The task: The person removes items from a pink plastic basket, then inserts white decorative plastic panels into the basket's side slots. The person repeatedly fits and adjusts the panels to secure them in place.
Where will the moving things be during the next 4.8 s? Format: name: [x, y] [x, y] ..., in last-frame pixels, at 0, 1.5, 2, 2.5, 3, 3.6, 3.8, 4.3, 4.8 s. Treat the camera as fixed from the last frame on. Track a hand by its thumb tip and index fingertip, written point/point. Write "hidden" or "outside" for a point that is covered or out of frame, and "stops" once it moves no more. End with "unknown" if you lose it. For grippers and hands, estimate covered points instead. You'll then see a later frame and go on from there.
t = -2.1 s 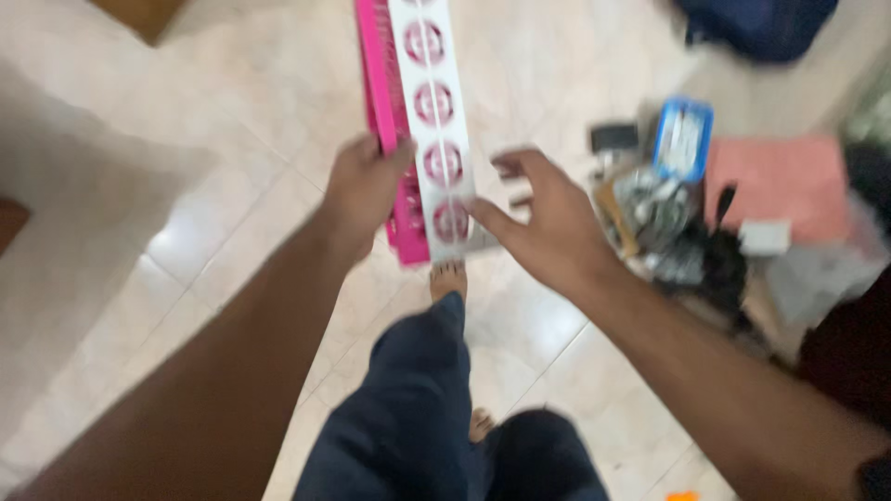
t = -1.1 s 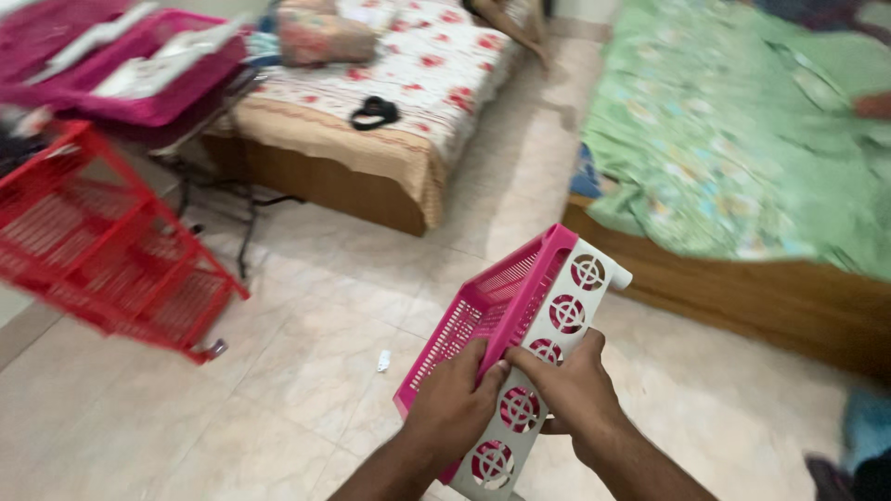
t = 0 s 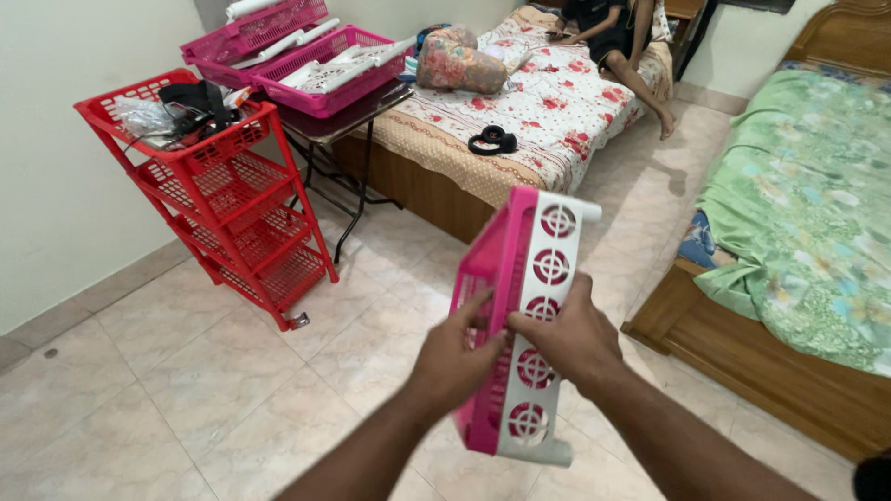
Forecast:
pink perforated plastic basket: [487, 299] [476, 388] [467, 399] [453, 376] [467, 365] [410, 230] [382, 212] [359, 183] [374, 205]
narrow white panel with circular cutouts: [543, 317] [518, 384] [512, 381] [491, 366] [499, 357] [434, 230] [402, 213] [375, 192] [394, 203]
left hand: [504, 333]/[495, 280] [500, 261]/[519, 297] [506, 252]/[511, 300] [481, 243]/[482, 285] [474, 245]/[478, 275] [413, 148]/[420, 174] [385, 128]/[394, 157] [334, 127]/[337, 153] [325, 153]/[331, 181]
right hand: [510, 319]/[561, 287] [507, 325]/[523, 265] [498, 309]/[505, 276] [484, 301]/[506, 249] [492, 301]/[489, 261] [424, 179]/[427, 163] [394, 159]/[400, 155] [344, 147]/[332, 152] [359, 164]/[347, 174]

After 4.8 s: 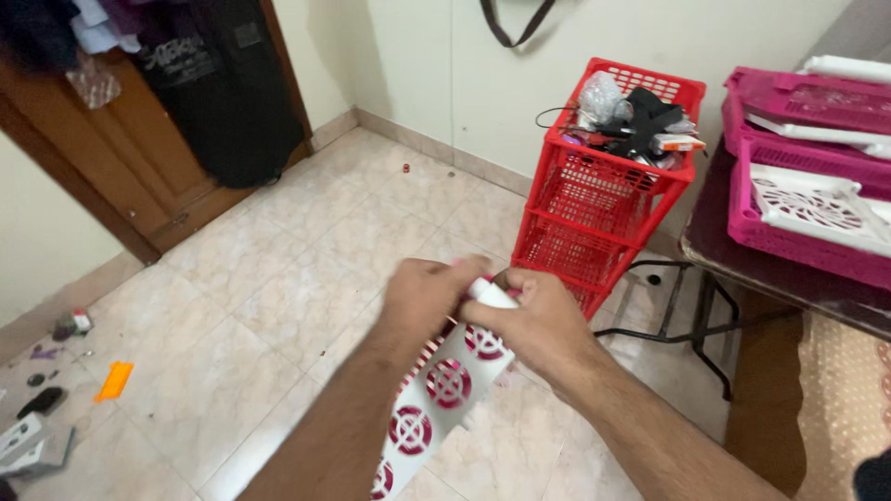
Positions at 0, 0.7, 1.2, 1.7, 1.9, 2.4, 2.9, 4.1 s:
pink perforated plastic basket: [429, 355] [409, 327] [438, 305] [452, 289] [458, 301] [442, 325] [432, 325] [443, 324]
narrow white panel with circular cutouts: [445, 385] [433, 346] [494, 304] [542, 252] [549, 257] [534, 221] [537, 226] [544, 246]
left hand: [481, 262]/[472, 286] [466, 161]/[458, 213] [434, 110]/[484, 173] [499, 266]/[499, 294] [490, 281]/[489, 296] [464, 191]/[477, 234] [473, 194]/[473, 232] [468, 215]/[465, 242]
right hand: [463, 312]/[467, 302] [490, 296]/[549, 276] [442, 337]/[503, 308] [507, 254]/[507, 255] [514, 253]/[517, 261] [431, 295]/[479, 224] [454, 288]/[473, 226] [466, 305]/[481, 226]

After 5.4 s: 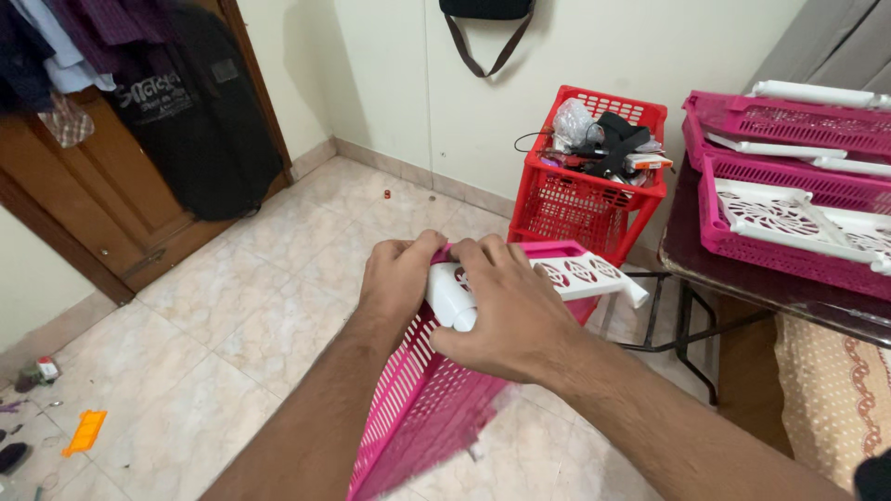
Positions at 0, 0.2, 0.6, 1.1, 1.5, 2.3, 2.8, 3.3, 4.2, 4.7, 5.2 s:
pink perforated plastic basket: [434, 376] [457, 390] [443, 370] [420, 380] [371, 372] [385, 304] [460, 340] [616, 356] [661, 241] [644, 262] [656, 297]
narrow white panel with circular cutouts: [540, 281] [541, 291] [561, 279] [466, 271] [464, 290] [546, 288] [645, 330] [890, 371] outside [756, 194] [764, 268]
left hand: [436, 239]/[440, 263] [437, 251]/[446, 276] [445, 198]/[440, 254] [433, 209]/[426, 272] [435, 221]/[423, 270] [333, 156]/[341, 201] [442, 227]/[427, 255] [621, 236]/[578, 265] [665, 165]/[626, 197] [634, 193]/[598, 223] [635, 232]/[601, 261]
right hand: [444, 341]/[461, 250] [447, 344]/[457, 265] [444, 315]/[486, 240] [426, 290]/[469, 252] [447, 315]/[472, 262] [517, 297]/[539, 254] [647, 326]/[670, 287] [890, 369]/outside [845, 218]/[861, 193] [810, 250]/[795, 229] [856, 334]/[819, 313]

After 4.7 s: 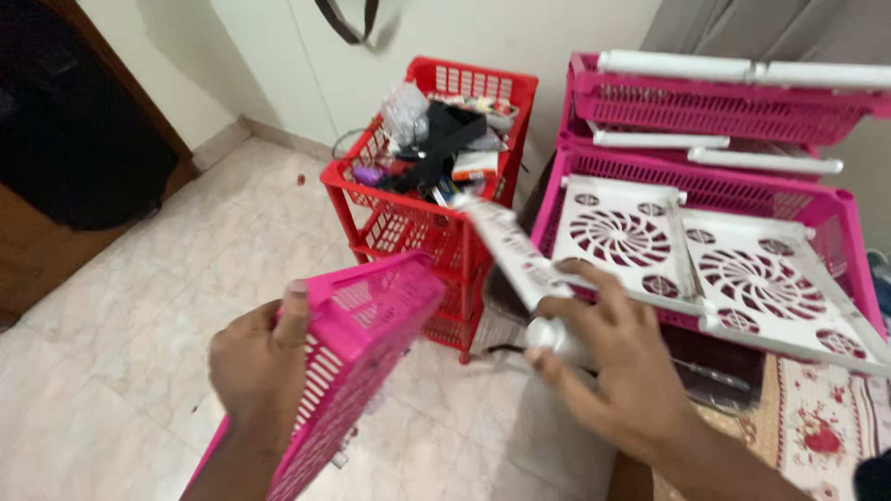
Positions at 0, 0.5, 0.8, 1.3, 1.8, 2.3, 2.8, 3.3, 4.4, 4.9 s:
pink perforated plastic basket: [334, 376] [350, 423] [372, 435] [384, 430] [329, 424] [252, 416] [166, 405] [210, 438] outside outside
narrow white panel with circular cutouts: [512, 257] [573, 329] [594, 322] stops
left hand: [300, 286]/[294, 312] [294, 347]/[285, 373] [308, 357]/[305, 382] [343, 353]/[328, 379] [171, 280]/[215, 347] outside/[26, 247] outside [218, 419]/[265, 409] [226, 384]/[264, 412] [211, 336]/[242, 373]
right hand: [539, 364]/[544, 318] [651, 436]/[625, 396] [686, 411]/[639, 367] [672, 393]/[645, 350] outside/[501, 426] outside outside [273, 496]/[266, 442] [235, 456]/[241, 436] [224, 436]/[244, 383]

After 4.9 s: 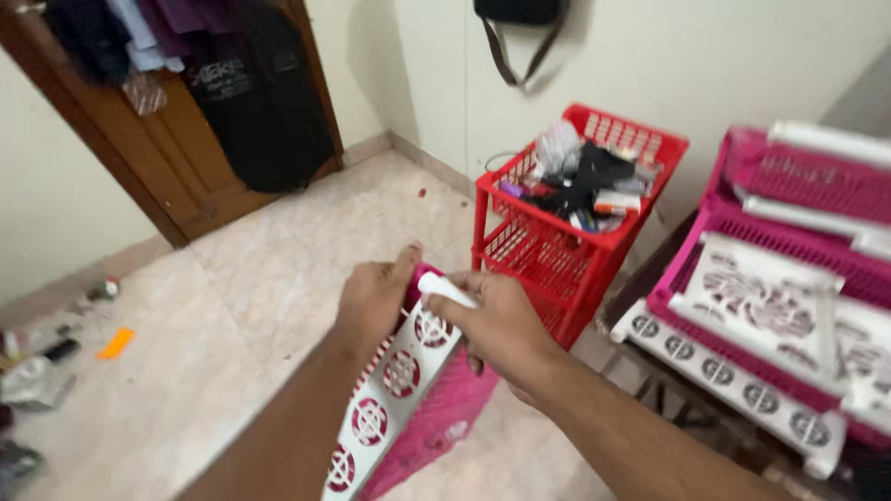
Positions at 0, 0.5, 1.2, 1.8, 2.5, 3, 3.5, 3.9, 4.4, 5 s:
pink perforated plastic basket: [432, 411] [395, 328] [464, 259] [425, 346] [425, 365] [425, 372] [432, 373] [428, 379] [425, 380] [429, 388]
narrow white panel with circular cutouts: [394, 383] [426, 323] [514, 238] [486, 279] [483, 285] [490, 292] [495, 298] [485, 303] [487, 307] [488, 312]
left hand: [405, 245]/[406, 286] [415, 150]/[420, 204] [458, 275]/[468, 308] [423, 254]/[423, 305] [427, 266]/[422, 311] [442, 284]/[435, 317] [439, 291]/[427, 317] [433, 300]/[418, 327] [435, 302]/[423, 330] [432, 307]/[421, 332]
right hand: [428, 302]/[433, 280] [397, 410]/[469, 331] [482, 279]/[499, 277] [438, 368]/[447, 289] [428, 362]/[434, 306] [426, 360]/[437, 302] [434, 367]/[447, 305] [427, 371]/[439, 306] [421, 372]/[435, 305] [426, 381]/[435, 316]

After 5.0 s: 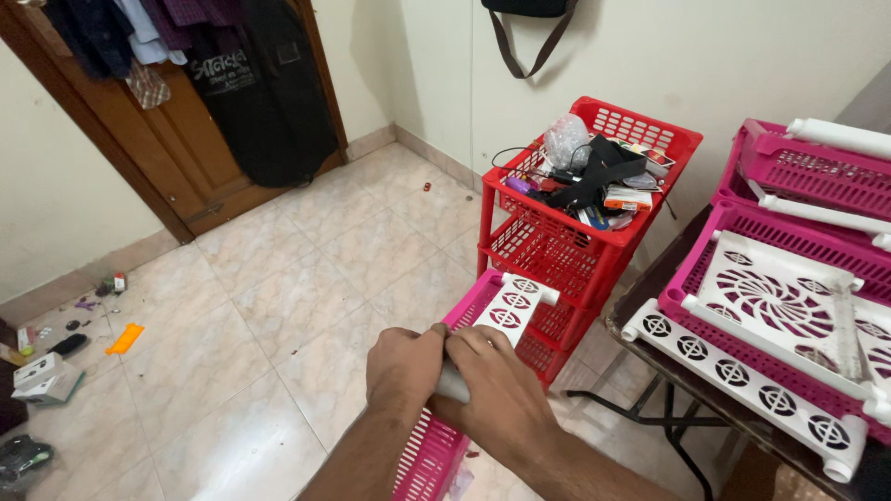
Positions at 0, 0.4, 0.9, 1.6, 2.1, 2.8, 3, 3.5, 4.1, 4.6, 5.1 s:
pink perforated plastic basket: [439, 411] [433, 392] [432, 390] [424, 405] [428, 415] [434, 399] [443, 403] [439, 397] [395, 355] [425, 364] [492, 380]
narrow white panel with circular cutouts: [498, 331] [483, 307] [488, 303] [484, 329] [481, 351] [493, 338] [493, 338] [497, 338] [568, 335] [634, 396] [724, 408]
left hand: [441, 326]/[430, 351] [432, 307]/[424, 333] [440, 305]/[437, 332] [430, 329]/[429, 354] [428, 346]/[419, 365] [435, 328]/[424, 344] [438, 330]/[426, 347] [434, 331]/[423, 343] [375, 298]/[372, 311] [415, 321]/[409, 340] [480, 346]/[470, 368]
right hand: [435, 404]/[445, 336] [425, 385]/[435, 315] [434, 382]/[449, 313] [419, 397]/[434, 343] [421, 402]/[438, 349] [424, 375]/[445, 328] [430, 392]/[444, 337] [433, 393]/[451, 339] [518, 374]/[533, 333] [725, 402]/[716, 394] [870, 482]/[847, 487]

